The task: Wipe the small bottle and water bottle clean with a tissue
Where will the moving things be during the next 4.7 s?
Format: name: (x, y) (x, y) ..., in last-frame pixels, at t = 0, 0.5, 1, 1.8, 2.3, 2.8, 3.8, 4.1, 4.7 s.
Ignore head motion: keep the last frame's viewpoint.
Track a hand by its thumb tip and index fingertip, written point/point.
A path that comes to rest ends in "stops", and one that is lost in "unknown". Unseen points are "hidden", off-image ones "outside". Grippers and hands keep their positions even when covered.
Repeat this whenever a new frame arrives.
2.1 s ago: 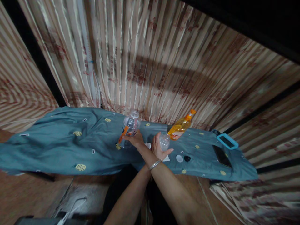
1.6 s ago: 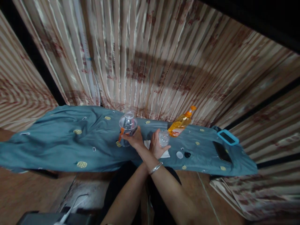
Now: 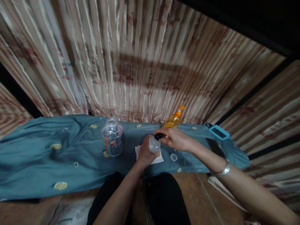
right hand: (161, 140)/(153, 136) (152, 139)/(157, 139) (153, 140)/(157, 139) (156, 141)/(155, 136) (153, 140)/(158, 137) (154, 142)/(154, 134) (154, 142)/(157, 138) (152, 139)/(158, 137) (155, 151)/(155, 143)

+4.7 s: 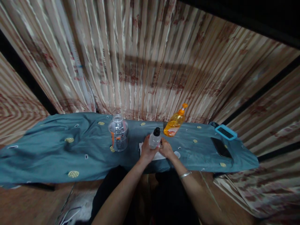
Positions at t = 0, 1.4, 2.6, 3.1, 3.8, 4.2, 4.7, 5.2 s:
white tissue: (156, 154) (155, 136) (156, 132) (157, 133) (158, 135) (165, 142) (157, 139) (156, 140)
left hand: (157, 147)/(153, 137) (161, 148)/(155, 138) (159, 148)/(154, 134) (160, 148)/(148, 131) (160, 149)/(149, 130) (160, 148)/(148, 132) (162, 147)/(152, 130) (162, 151)/(151, 131)
right hand: (158, 148)/(159, 140) (152, 132)/(154, 132) (162, 124)/(157, 129) unknown

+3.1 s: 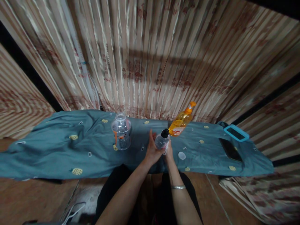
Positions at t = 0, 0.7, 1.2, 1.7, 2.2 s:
white tissue: (161, 133) (163, 135) (170, 142) (161, 140) (160, 141)

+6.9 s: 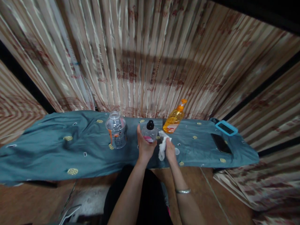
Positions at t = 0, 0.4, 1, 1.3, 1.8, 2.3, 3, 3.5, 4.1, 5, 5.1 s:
clear water bottle with orange strap: (117, 131) (117, 131) (117, 131) (117, 131) (117, 131) (117, 131) (117, 131) (117, 131) (117, 131) (121, 125) (121, 124)
small clear bottle with pink label: (149, 134) (143, 132) (162, 135) (164, 131) (172, 128) (177, 125) (176, 126) (176, 131) stops
black bottle cap: (150, 125) (143, 123) (163, 128) (166, 126) (174, 122) (183, 121) stops
white bottle cap: (177, 151) (177, 151) (177, 151) (177, 151) (177, 151) (177, 151) (177, 151) (177, 151) (176, 152) (172, 155) (167, 152)
white tissue: hidden hidden (148, 149) (148, 148) (153, 149) (153, 149) (153, 149) (153, 149) (156, 147) (153, 151) (153, 151)
left hand: (156, 141)/(139, 125) (152, 138)/(133, 123) (165, 143)/(152, 126) (168, 141)/(154, 125) (178, 142)/(168, 127) (183, 145)/(172, 129) (182, 145)/(172, 132) (175, 144)/(168, 136) (162, 149)/(158, 138) unknown

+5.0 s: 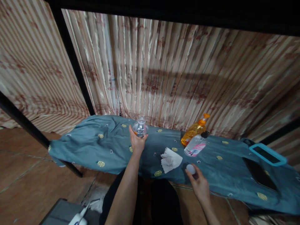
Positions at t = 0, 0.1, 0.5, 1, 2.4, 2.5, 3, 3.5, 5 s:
clear water bottle with orange strap: (143, 130) (143, 130) (153, 138) (156, 142) (156, 138) (157, 138) (158, 139) (166, 142) (162, 138)
white bottle cap: (190, 169) (185, 164) (171, 137) (170, 135) (163, 128) (162, 127) (161, 126) (171, 132) (165, 123)
white tissue: (171, 160) (171, 160) (171, 160) (171, 160) (171, 160) (167, 159) (177, 145) (173, 135) (167, 144)
right hand: (187, 169)/(191, 164) (182, 164)/(186, 160) (168, 141)/(170, 135) (170, 141)/(169, 132) (169, 140)/(169, 138) (163, 159)/(169, 147) (181, 143)/(178, 139) (177, 131)/(168, 131) (171, 142)/(168, 137)

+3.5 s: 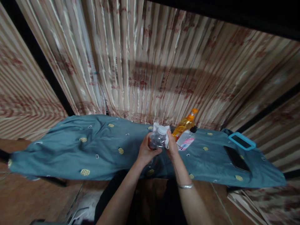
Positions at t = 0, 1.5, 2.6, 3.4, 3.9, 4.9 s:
clear water bottle with orange strap: (157, 141) (153, 136) (156, 136) (156, 136) (149, 133) (152, 135)
white bottle cap: (162, 131) (154, 122) (160, 124) (158, 124) (152, 121) (154, 125)
white tissue: (164, 133) (158, 144) (164, 141) (163, 145) (152, 148) (154, 151)
left hand: (161, 150)/(154, 133) (157, 140)/(149, 129) (160, 141)/(154, 131) (162, 143)/(153, 130) (155, 138)/(144, 127) (157, 141)/(143, 129)
right hand: (168, 129)/(159, 128) (162, 140)/(159, 135) (167, 138)/(165, 131) (163, 134)/(157, 134) (156, 140)/(152, 139) (156, 140)/(151, 142)

